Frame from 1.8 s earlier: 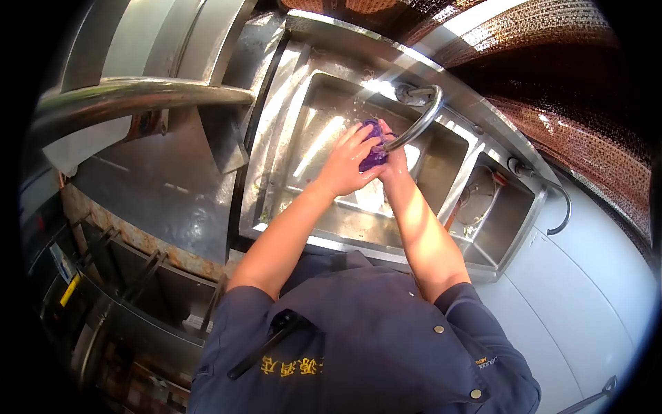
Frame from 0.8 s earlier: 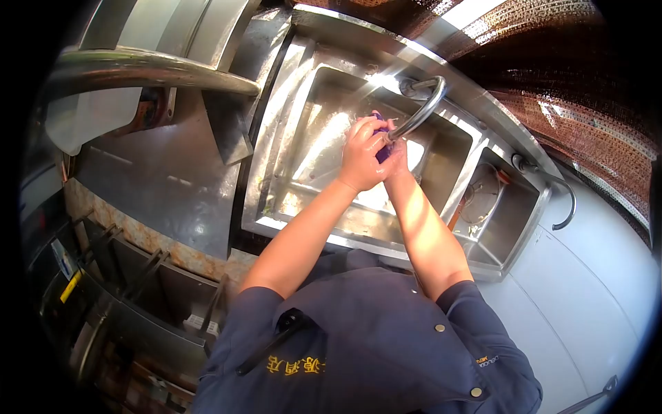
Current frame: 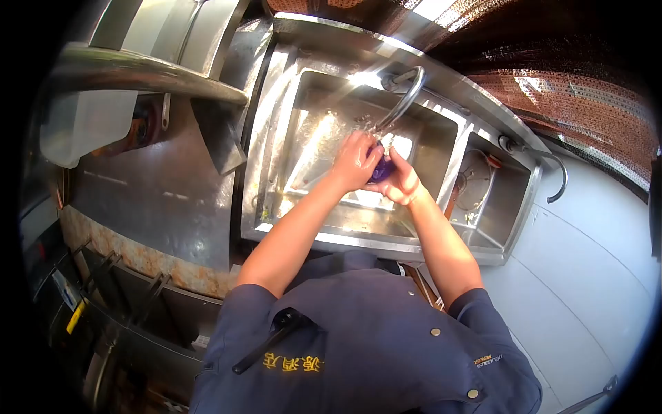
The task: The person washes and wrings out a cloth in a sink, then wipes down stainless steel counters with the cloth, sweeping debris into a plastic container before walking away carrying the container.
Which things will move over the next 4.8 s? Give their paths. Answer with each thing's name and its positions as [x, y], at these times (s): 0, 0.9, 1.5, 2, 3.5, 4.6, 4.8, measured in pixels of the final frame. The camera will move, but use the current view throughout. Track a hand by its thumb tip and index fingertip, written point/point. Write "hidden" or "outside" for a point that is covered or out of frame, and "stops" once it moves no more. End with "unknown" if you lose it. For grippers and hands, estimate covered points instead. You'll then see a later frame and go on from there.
purple cloth: [380, 168] [366, 198] [381, 306] [387, 254] [122, 377] [70, 322] [67, 321]
left hand: [379, 148]/[374, 145] [361, 192]/[359, 188] [384, 256]/[399, 258] [388, 236]/[380, 231] [132, 381]/[126, 374] [80, 329]/[79, 327] [78, 325]/[77, 324]
right hand: [387, 151]/[366, 149] [365, 190]/[367, 186] [394, 264]/[384, 262] [385, 221]/[388, 214] [107, 366]/[109, 367] [63, 297]/[63, 294] [63, 298]/[64, 299]

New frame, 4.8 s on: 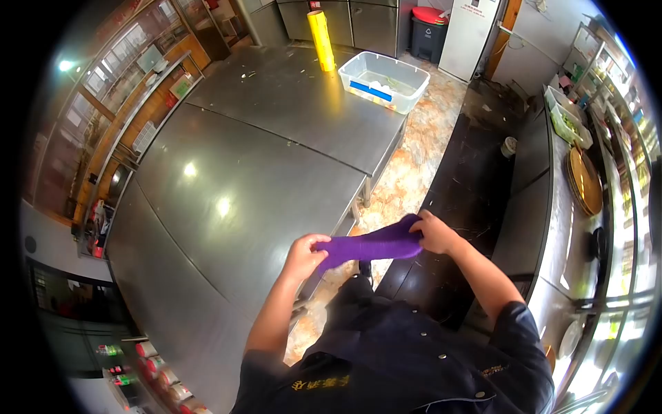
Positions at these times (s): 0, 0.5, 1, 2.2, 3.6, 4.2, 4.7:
purple cloth: [370, 245] [360, 104] [363, 100] [388, 35] [441, 69] [519, 37] [351, 24]
clear plastic container with blue handle: [384, 83] [384, 83] [384, 81] [409, 42] [412, 44] [468, 19] [382, 16]
yellow roll of plastic wrap: [322, 40] [322, 40] [322, 40] [335, 28] [512, 121] stops
left hand: [326, 250]/[331, 240] [327, 141]/[324, 132] [357, 124]/[339, 124] [335, 11]/[329, 15] [436, 57]/[439, 62] [533, 37]/[534, 33] [381, 11]/[376, 11]
right hand: [419, 242]/[411, 229] [417, 114]/[415, 109] [401, 63]/[401, 63] [424, 34]/[424, 35] [423, 35]/[423, 35] [478, 13]/[476, 15] [400, 12]/[400, 13]

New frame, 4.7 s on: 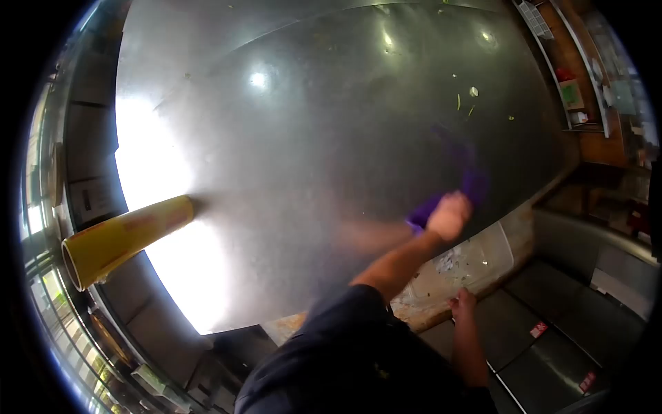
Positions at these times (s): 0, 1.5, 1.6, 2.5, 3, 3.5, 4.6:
purple cloth: [455, 197] [476, 184] [413, 143] [452, 103] [492, 99] [542, 185] [507, 395]
clear plastic container with blue handle: [455, 267] [494, 244] [497, 241] [513, 233] [522, 226] [532, 221] [579, 246]
left hand: [447, 243]/[453, 233] [476, 188]/[483, 176] [396, 157]/[399, 139] [479, 119]/[481, 106] [501, 95]/[508, 89] [537, 196]/[541, 178] [497, 386]/[497, 385]
right hand: [449, 308]/[448, 307] [501, 264]/[496, 263] [505, 265]/[500, 263] [517, 251]/[520, 251] [526, 246]/[523, 247] [540, 248]/[537, 247] [589, 258]/[586, 252]

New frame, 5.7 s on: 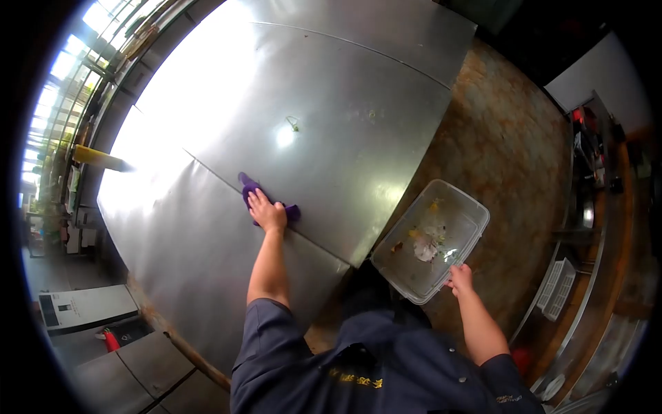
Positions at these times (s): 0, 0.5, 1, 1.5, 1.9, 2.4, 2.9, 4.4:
purple cloth: [265, 202] [417, 113] [366, 120] [405, 74] [401, 36] [438, 14] outside outside
clear plastic container with blue handle: [430, 241] [451, 166] [470, 135] [481, 90] [493, 63] [474, 29] outside outside
left hand: [275, 202]/[256, 188] [416, 128]/[422, 116] [367, 127]/[353, 116] [414, 80]/[397, 72] [404, 37]/[392, 30] [444, 19]/[436, 11] outside outside
right hand: [452, 267]/[452, 264] [465, 186]/[465, 187] [490, 153]/[490, 153] [501, 101]/[500, 101] [511, 71]/[512, 71] [491, 29]/[492, 28] outside outside

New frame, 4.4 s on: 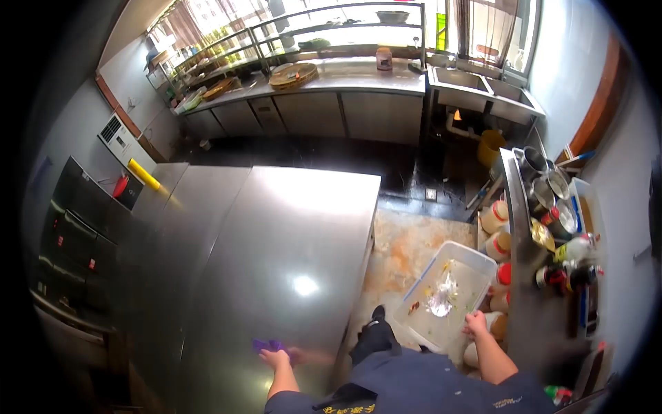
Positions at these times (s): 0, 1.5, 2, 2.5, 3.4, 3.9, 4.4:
purple cloth: [271, 348] outside hidden outside hidden hidden hidden
clear plastic container with blue handle: [446, 297] outside outside outside hidden hidden hidden
left hand: [277, 343]/[263, 344] outside unknown
right hand: [467, 315]/[469, 315] outside outside outside unknown

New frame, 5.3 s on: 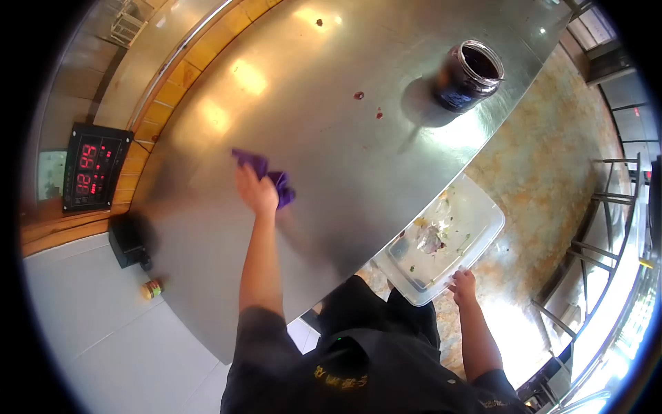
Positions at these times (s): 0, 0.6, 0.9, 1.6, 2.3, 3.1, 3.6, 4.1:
purple cloth: [266, 179] [427, 182] [468, 186] [266, 64] [372, 55] [324, 80] [445, 76] [251, 144]
clear plastic container with blue handle: [440, 240] [444, 234] [455, 229] [470, 222] [489, 178] [495, 160] [479, 177] [457, 198]
left hand: [260, 178]/[243, 164] [424, 174]/[431, 169] [443, 182]/[456, 171] [268, 65]/[262, 54] [374, 57]/[377, 41] [319, 80]/[312, 69] [437, 103]/[442, 89] [254, 136]/[243, 132]
right hand: [454, 275]/[454, 269] [458, 260]/[457, 254] [470, 257]/[468, 251] [486, 238]/[485, 240] [499, 210]/[498, 210] [498, 208]/[499, 209] [481, 222]/[482, 224] [459, 243]/[461, 242]

